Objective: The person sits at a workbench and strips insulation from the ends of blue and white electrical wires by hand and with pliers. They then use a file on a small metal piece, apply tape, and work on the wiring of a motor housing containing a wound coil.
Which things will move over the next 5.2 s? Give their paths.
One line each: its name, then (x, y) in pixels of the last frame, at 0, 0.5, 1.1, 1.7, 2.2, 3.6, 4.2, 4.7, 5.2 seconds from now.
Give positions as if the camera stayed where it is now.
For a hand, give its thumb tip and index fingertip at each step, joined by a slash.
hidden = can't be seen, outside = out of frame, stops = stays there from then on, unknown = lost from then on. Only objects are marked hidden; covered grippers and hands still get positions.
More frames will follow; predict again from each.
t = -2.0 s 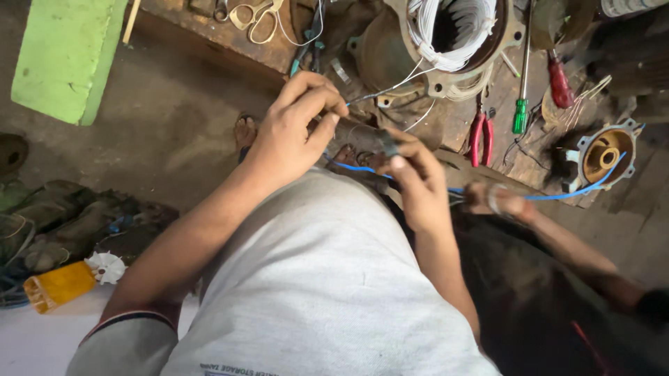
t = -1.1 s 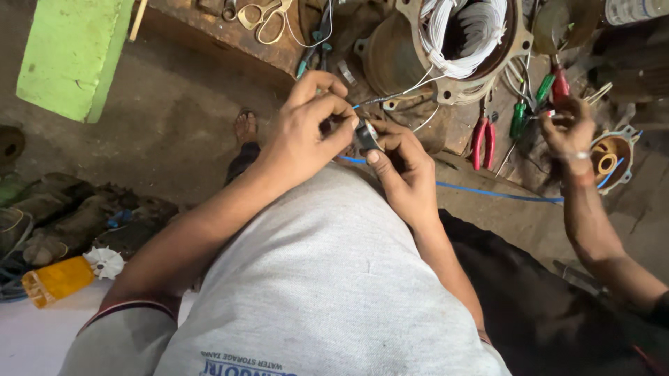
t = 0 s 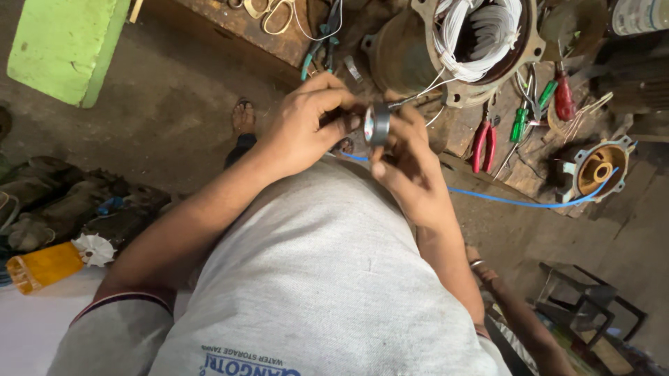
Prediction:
black electrical tape roll: (376, 123) (382, 126) (366, 84) (383, 110) (362, 77) (375, 86) (410, 66) (409, 102) (393, 66)
long blue wire: (456, 191) (451, 194) (447, 195) (455, 200) (453, 199) (469, 204) (460, 214) (459, 195) (473, 191)
white motor lead wires: (431, 88) (432, 91) (431, 84) (434, 90) (432, 81) (428, 79) (422, 85) (440, 72) (426, 77)
left hand: (356, 119)/(354, 106) (361, 117)/(354, 109) (372, 100)/(352, 105) (364, 118)/(360, 107) (376, 97)/(356, 99) (394, 84)/(372, 87) (398, 86)/(377, 87) (399, 83)/(390, 76) (402, 85)/(373, 96)
right hand: (375, 165)/(380, 133) (389, 134)/(412, 107) (370, 118)/(376, 106) (395, 118)/(384, 96) (380, 108)/(378, 100) (400, 111)/(402, 90) (431, 95)/(420, 77) (449, 85)/(432, 103) (409, 119)/(406, 92)

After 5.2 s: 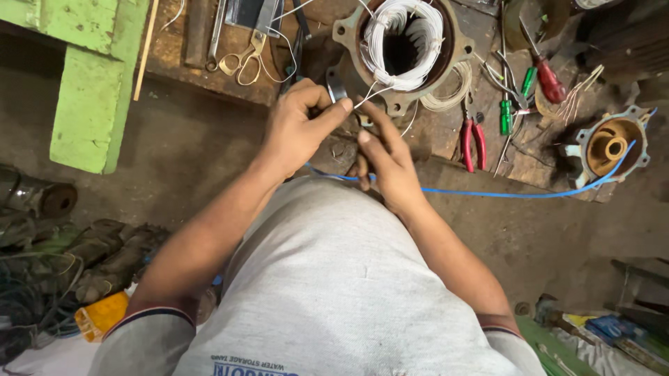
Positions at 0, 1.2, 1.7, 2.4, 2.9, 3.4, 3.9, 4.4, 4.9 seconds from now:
black electrical tape roll: (337, 92) (372, 107) (356, 118) (357, 131) (349, 233) (352, 163) (328, 147) (331, 140) (340, 149)
long blue wire: (439, 191) (431, 196) (451, 202) (464, 210) (459, 209) (441, 212) (433, 222) (443, 220) (440, 219)
left hand: (348, 106)/(327, 120) (346, 118)/(338, 108) (345, 108)/(338, 98) (357, 111)/(350, 110) (364, 112)/(350, 106) (304, 145)/(296, 132) (311, 158)/(305, 134) (313, 156)/(311, 143) (309, 153)/(307, 136)
right hand: (362, 135)/(357, 111) (396, 82)/(373, 104) (369, 130)/(373, 98) (362, 125)/(365, 124) (344, 242)/(336, 220) (359, 173)/(351, 171) (334, 160)/(340, 163) (339, 167)/(340, 134) (361, 142)/(360, 117)

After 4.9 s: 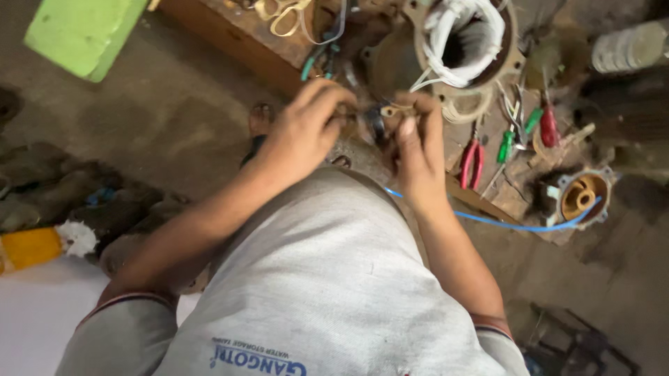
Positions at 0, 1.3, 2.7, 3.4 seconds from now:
black electrical tape roll: (374, 123) (365, 117) (376, 94) (376, 77)
left hand: (345, 117)/(349, 99) (356, 103)/(346, 99) (376, 90)/(362, 84) (387, 87)/(364, 90)
right hand: (401, 121)/(402, 97) (375, 120)/(381, 121) (378, 110)/(377, 111) (382, 110)/(373, 104)

